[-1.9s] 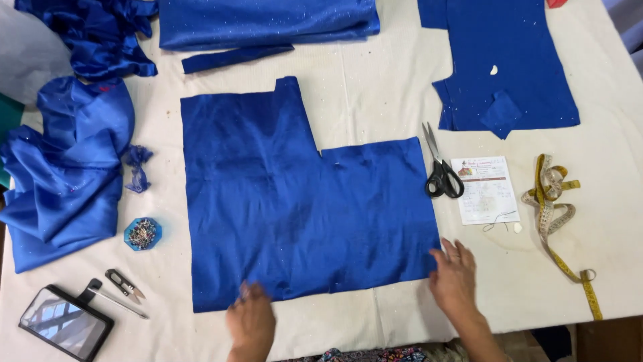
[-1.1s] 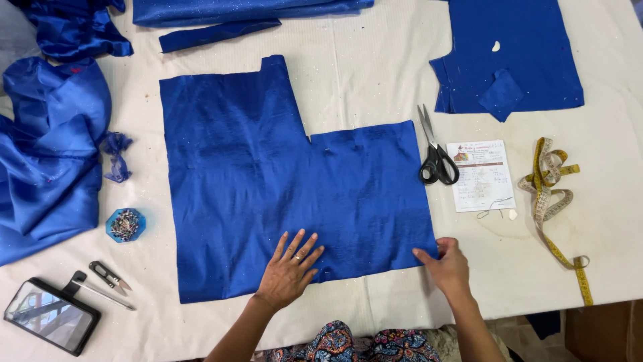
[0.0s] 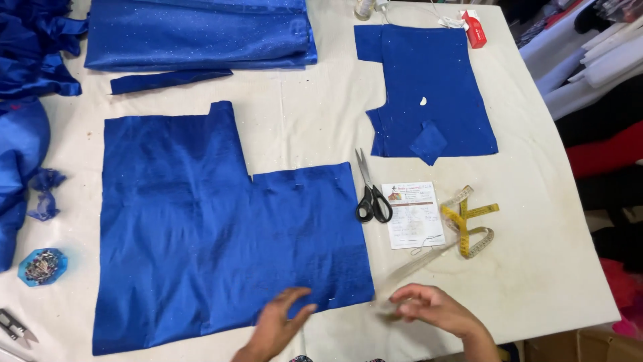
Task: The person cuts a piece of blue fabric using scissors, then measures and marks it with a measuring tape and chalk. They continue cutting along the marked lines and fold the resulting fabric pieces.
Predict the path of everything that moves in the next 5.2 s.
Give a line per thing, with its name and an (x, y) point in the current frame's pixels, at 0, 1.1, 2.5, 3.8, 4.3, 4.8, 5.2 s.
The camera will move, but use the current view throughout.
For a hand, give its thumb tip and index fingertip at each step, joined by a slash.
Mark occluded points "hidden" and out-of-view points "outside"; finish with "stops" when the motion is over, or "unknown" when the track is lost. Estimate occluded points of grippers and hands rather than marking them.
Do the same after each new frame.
yellow and white measuring tape: (457, 233) (412, 232) (192, 209) (223, 182) (251, 178) (247, 187) (245, 177)
left hand: (313, 308)/(311, 292) (361, 336)/(363, 329) (251, 314)/(259, 316) (221, 180)/(234, 170) (247, 164)/(249, 163) (247, 171)/(255, 159) (256, 234)/(253, 196)
right hand: (401, 309)/(391, 302) (386, 277)/(369, 302) (241, 69)/(237, 71) (253, 336)/(253, 350) unknown

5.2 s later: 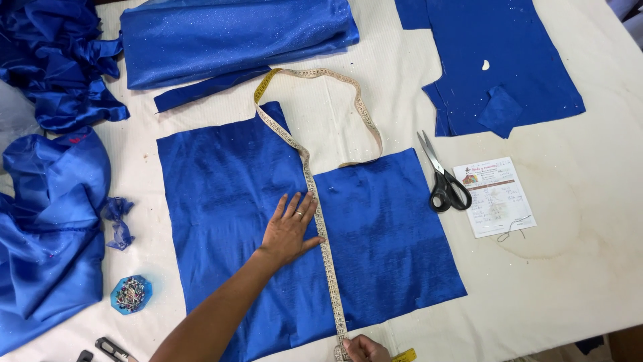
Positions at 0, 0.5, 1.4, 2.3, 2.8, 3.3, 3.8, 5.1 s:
left hand: (325, 240)/(316, 200) (331, 239)/(317, 194) (330, 235)/(314, 190) (333, 249)/(314, 189) (329, 260)/(315, 191) stops
right hand: (342, 339)/(348, 354) (345, 340)/(347, 353) (358, 341)/(360, 354) (342, 349)/outside (341, 350)/outside (340, 348)/outside (340, 349)/outside (352, 340)/(351, 357)

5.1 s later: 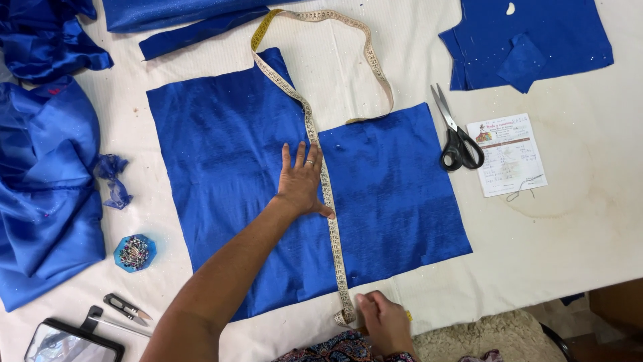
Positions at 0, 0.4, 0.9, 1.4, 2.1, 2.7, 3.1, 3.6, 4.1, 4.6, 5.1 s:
yellow and white measuring tape: (313, 141) (314, 143) (314, 142) (315, 141) (313, 141) (311, 134) (311, 132) stops
white tailor's chalk: hidden hidden hidden hidden (359, 288) (350, 199) (340, 195) (338, 191) (336, 161) (328, 147) (327, 147)
right hand: (359, 296)/(358, 312) (341, 319)/(345, 329) (345, 307)/(348, 319) (346, 301)/(344, 311) (358, 288)/(365, 301) (348, 203)/(345, 192) (338, 195)/(332, 185) (336, 193)/(329, 181) (335, 165)/(331, 159) (329, 148)/(328, 141) (328, 148)/(327, 144)

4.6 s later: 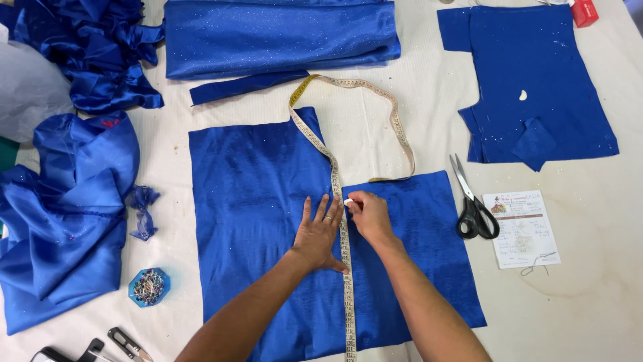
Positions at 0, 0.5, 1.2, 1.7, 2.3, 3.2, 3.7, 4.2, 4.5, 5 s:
white tailor's chalk: (349, 202) (347, 201) (354, 223) (352, 226) (357, 239) (354, 247) (357, 266) (356, 268) (359, 277) (358, 291)
right hand: (350, 203)/(349, 196) (348, 202)/(348, 198) (353, 222)/(354, 220) (351, 226)/(353, 223) (356, 241)/(358, 239) (354, 249)/(355, 246) (357, 269)/(357, 265) (358, 269)/(356, 266) (360, 278)/(359, 274) (358, 292)/(358, 290)

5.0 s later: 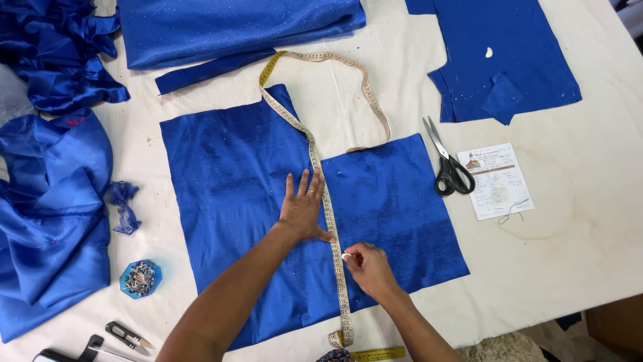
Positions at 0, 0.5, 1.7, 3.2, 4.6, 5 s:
white tailor's chalk: (346, 256) (346, 256) (350, 281) (354, 306) (358, 302) (352, 348)
right hand: (346, 257)/(346, 256) (346, 257)/(347, 257) (350, 282)/(351, 283) (355, 308)/(356, 311) (360, 302)/(359, 303) (356, 346)/(353, 340)

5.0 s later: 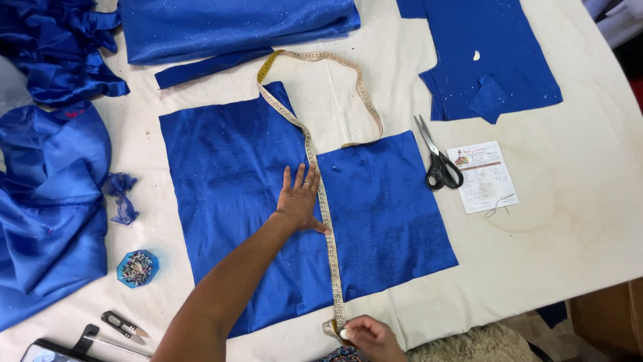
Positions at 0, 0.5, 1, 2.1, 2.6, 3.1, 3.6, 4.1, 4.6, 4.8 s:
yellow and white measuring tape: (311, 158) (310, 166) (311, 161) (450, 92) (460, 105) stops
white tailor's chalk: (345, 334) (341, 333) (395, 285) hidden (535, 164) stops
black-handled scissors: (437, 159) (437, 159) (437, 159) (437, 159) (430, 165) (438, 179) outside outside (350, 361) (345, 356)
left hand: (330, 235)/(319, 172) (313, 249)/(310, 246) (327, 271)/(330, 275) (337, 334)/(332, 323) (317, 312)/(316, 305) (338, 296)/(333, 293) (334, 299)/(335, 307) stops
right hand: (348, 332)/(346, 328) (344, 328)/(343, 324) (399, 274)/(394, 272) (574, 114)/(570, 116) (442, 177)/(448, 175) (432, 188)/(444, 201) outside outside outside outside

